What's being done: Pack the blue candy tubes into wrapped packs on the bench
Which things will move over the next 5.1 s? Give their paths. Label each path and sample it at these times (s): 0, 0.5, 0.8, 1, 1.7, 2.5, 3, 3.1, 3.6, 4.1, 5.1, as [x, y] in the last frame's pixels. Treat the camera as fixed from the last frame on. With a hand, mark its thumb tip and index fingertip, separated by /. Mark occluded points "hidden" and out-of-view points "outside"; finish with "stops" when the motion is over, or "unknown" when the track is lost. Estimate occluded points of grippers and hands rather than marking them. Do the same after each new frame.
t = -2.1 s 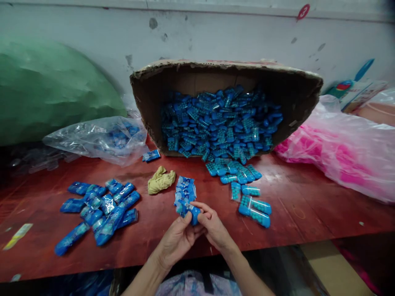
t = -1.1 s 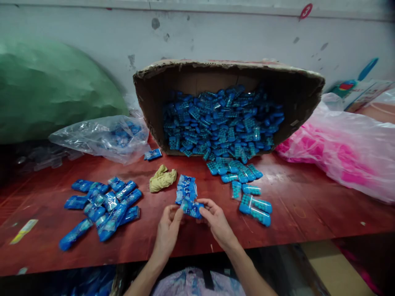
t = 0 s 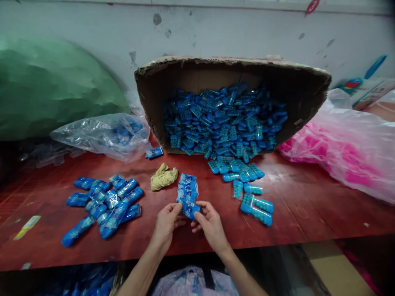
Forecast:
left hand: [182, 203]/[183, 206] [176, 203]/[177, 212] [172, 183]/[167, 173] [168, 171]/[168, 172] [179, 198]/[179, 207] [187, 208]/[190, 208] [192, 211]/[195, 210] [193, 210]/[195, 211] [184, 204]/[184, 198] [187, 206]/[190, 205] [190, 214]/[194, 210]
right hand: [194, 211]/[196, 205] [191, 215]/[193, 208] [196, 211]/[198, 206] [197, 211]/[199, 205] [195, 210]/[197, 204] [193, 220]/[193, 213] [195, 222]/[195, 205] [196, 222]/[195, 206] [195, 217]/[198, 204] [193, 225]/[191, 211] [195, 222]/[194, 210]

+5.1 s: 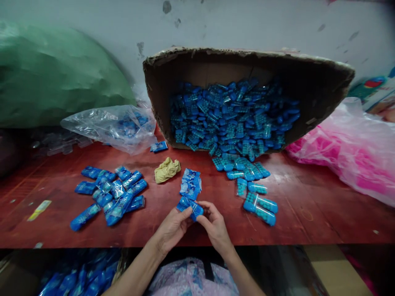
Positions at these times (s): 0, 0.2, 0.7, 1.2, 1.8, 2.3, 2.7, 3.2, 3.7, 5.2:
left hand: [194, 207]/[197, 204] [194, 206]/[197, 204] [192, 210]/[195, 207] [192, 206]/[197, 205] [193, 212]/[197, 209] [191, 206]/[194, 205] [180, 200]/[179, 197] [188, 204]/[191, 205] [193, 212]/[198, 209] [179, 198]/[180, 200]
right hand: [198, 216]/[197, 204] [197, 217]/[196, 204] [194, 221]/[193, 206] [195, 220]/[194, 203] [192, 224]/[192, 205] [193, 216]/[192, 207] [191, 220]/[192, 211] [192, 222]/[192, 212] [193, 233]/[193, 202] [191, 222]/[193, 206]

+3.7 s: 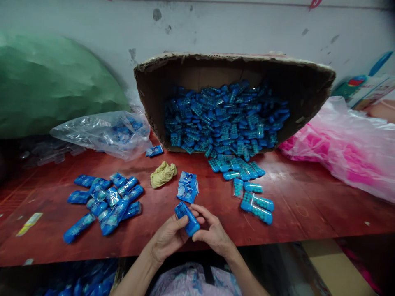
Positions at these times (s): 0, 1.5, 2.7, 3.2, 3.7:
left hand: [190, 216]/[195, 213] [176, 202]/[177, 205] [190, 214]/[195, 217] [185, 207]/[192, 211] [187, 211]/[188, 216]
right hand: [190, 237]/[190, 206] [189, 226]/[190, 210] [191, 229]/[190, 207] [196, 214]/[194, 212] [190, 219]/[189, 210]

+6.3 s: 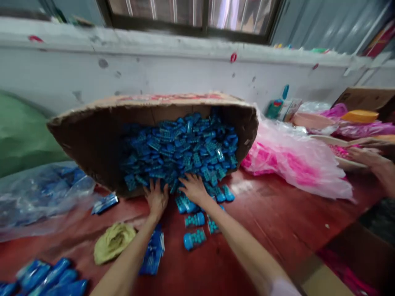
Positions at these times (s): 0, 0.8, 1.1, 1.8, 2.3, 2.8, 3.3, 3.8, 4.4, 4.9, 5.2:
blue tube with teal candies: [194, 239] [194, 239] [194, 239] [194, 239] [194, 239] [199, 272] [184, 262] outside outside outside outside
blue printed wrapper sleeve: hidden hidden [140, 267] [135, 295] outside outside outside outside outside [137, 295] outside
right hand: [181, 190]/[180, 182] [184, 225]/[184, 227] [149, 268]/[149, 260] outside/[142, 276] [137, 291]/outside [194, 278]/[187, 260] [184, 276]/[177, 253] outside/[159, 273] outside/[158, 282] outside outside

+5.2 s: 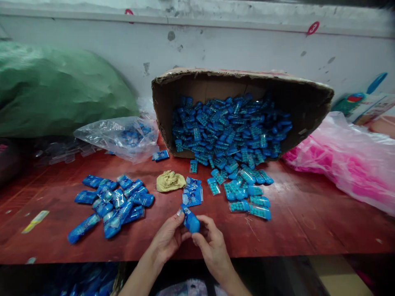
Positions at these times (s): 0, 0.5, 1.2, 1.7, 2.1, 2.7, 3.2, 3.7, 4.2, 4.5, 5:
blue tube with teal candies: [191, 221] [191, 226] [196, 230] [196, 225] [196, 225] [131, 204] [125, 201] stops
blue printed wrapper sleeve: [189, 217] [190, 222] [195, 227] [194, 223] [195, 224] [131, 204] [125, 201] stops
blue printed wrapper sleeve: hidden hidden hidden hidden hidden hidden hidden hidden [190, 203] [188, 209] [189, 212]
left hand: [186, 213]/[187, 215] [188, 219]/[195, 213] [194, 222]/[200, 218] [193, 218]/[196, 220] [192, 219]/[196, 220] [140, 201]/[124, 191] [188, 208]/[185, 193] [168, 183]/[170, 175] [175, 200]/[170, 190] [190, 210]/[190, 211] [191, 210]/[190, 213]
right hand: [193, 234]/[193, 220] [192, 249]/[198, 204] [195, 252]/[197, 207] [198, 235]/[194, 210] [201, 231]/[194, 211] [196, 224]/[192, 211] [196, 204]/[194, 193] [176, 181]/[173, 182] [198, 202]/[195, 202] [197, 211]/[191, 208] [190, 207]/[191, 213]

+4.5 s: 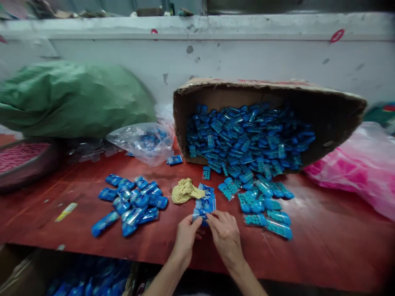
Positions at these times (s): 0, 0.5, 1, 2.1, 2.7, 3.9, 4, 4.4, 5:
blue tube with teal candies: [226, 192] [226, 192] [226, 192] [224, 216] [218, 225] [214, 236] [214, 233] [213, 230] [209, 231]
blue printed wrapper sleeve: [201, 216] [202, 219] [206, 217] [203, 222] [205, 223] [208, 230] [209, 229] [208, 227] [205, 228]
left hand: [204, 217]/[204, 218] [205, 218]/[204, 221] [204, 215]/[203, 221] [199, 217]/[201, 225] [201, 216]/[203, 220] [208, 226]/[209, 226] [208, 225]/[211, 228] [206, 224]/[208, 223] [205, 227]/[206, 226]
right hand: [211, 219]/[205, 215] [204, 214]/[204, 220] [214, 203]/[215, 197] [222, 217]/[225, 203] [214, 231]/[223, 221] [210, 251]/[209, 220] [212, 246]/[212, 217] [216, 234]/[212, 218] [214, 235]/[211, 221]

